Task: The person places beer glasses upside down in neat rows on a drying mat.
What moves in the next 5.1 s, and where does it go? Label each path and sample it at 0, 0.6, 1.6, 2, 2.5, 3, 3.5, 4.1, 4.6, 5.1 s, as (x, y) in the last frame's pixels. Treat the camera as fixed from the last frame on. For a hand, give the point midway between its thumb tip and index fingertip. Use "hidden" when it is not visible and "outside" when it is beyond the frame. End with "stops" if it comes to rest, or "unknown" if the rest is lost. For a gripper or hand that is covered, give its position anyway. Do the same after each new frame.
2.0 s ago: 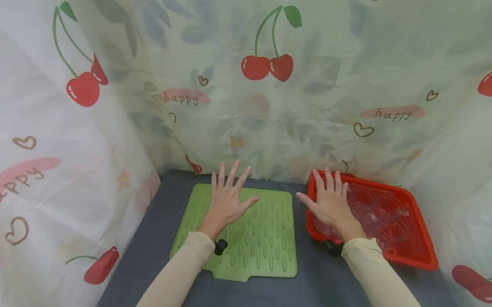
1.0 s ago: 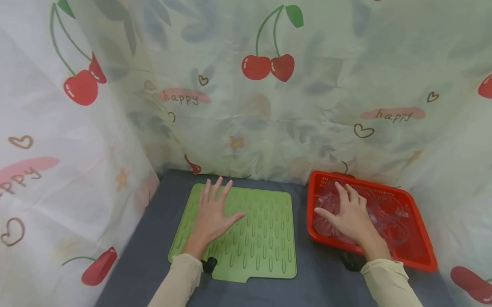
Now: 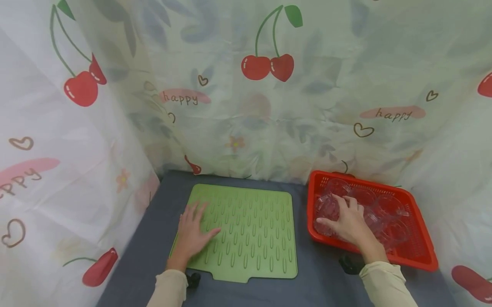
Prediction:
clear glass beer mug: (328, 214) (328, 214) (329, 211) (331, 206) (333, 202) (331, 198) (320, 189) (305, 184) (292, 183) (274, 190)
left hand: (215, 212) (208, 218) stops
right hand: (323, 206) (325, 209) (326, 204) (327, 198) (331, 193) (335, 188) (331, 180) (322, 178) (309, 182) (291, 187)

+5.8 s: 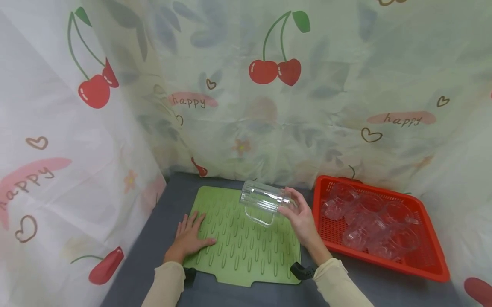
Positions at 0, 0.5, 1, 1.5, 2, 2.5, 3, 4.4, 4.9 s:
clear glass beer mug: (268, 200) (265, 207) (258, 211) (252, 213) (249, 215) (247, 215) (246, 216) (243, 209) (231, 202)
left hand: (212, 223) (211, 223) (218, 213) (232, 202) (239, 200) (239, 201) (243, 207) (241, 200) (233, 193)
right hand: (281, 197) (277, 203) (271, 206) (267, 209) (263, 209) (262, 209) (261, 209) (263, 204) (267, 202)

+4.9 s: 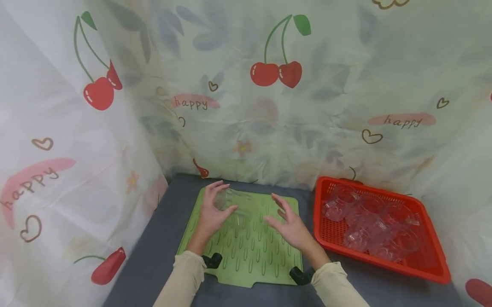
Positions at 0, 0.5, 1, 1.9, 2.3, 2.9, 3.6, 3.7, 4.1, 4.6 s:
clear glass beer mug: (232, 203) (225, 200) (219, 196) (217, 192) stops
left hand: (235, 194) (229, 190) (226, 187) stops
right hand: (268, 203) (282, 197) (293, 195) (322, 192) (336, 196) (355, 202) (358, 211) (357, 212) (356, 214) (357, 216)

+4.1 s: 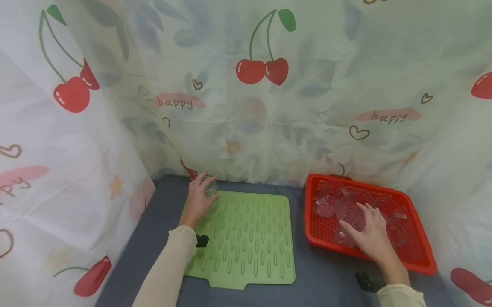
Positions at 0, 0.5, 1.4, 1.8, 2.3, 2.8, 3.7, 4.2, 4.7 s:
left hand: (219, 185) (216, 184) (202, 203) (206, 215) (204, 220) stops
right hand: (346, 211) (347, 213) (354, 217) (353, 217) (352, 218) (348, 219) (348, 220) (348, 219) (347, 215)

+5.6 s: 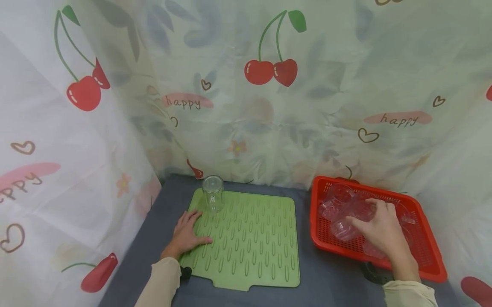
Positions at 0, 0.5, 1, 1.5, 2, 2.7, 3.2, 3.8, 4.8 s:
clear glass beer mug: (351, 222) (345, 216) (341, 212) (336, 205) (326, 202) (306, 204) (292, 207) (277, 210) (261, 215)
right hand: (352, 209) (352, 200) (347, 196) (345, 195) (338, 194) (322, 199) (309, 202) (293, 204) (277, 206)

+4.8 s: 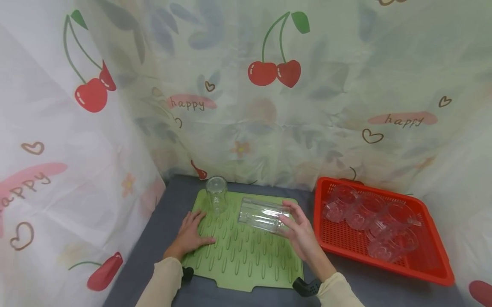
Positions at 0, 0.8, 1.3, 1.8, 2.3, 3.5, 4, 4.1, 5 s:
clear glass beer mug: (264, 216) (260, 220) (261, 220) (259, 221) (257, 222) (257, 219) (254, 217) (253, 217) (251, 211)
left hand: (212, 222) (204, 215) (210, 211) (231, 207) (245, 207) (248, 203) (247, 204) (247, 204) (255, 197)

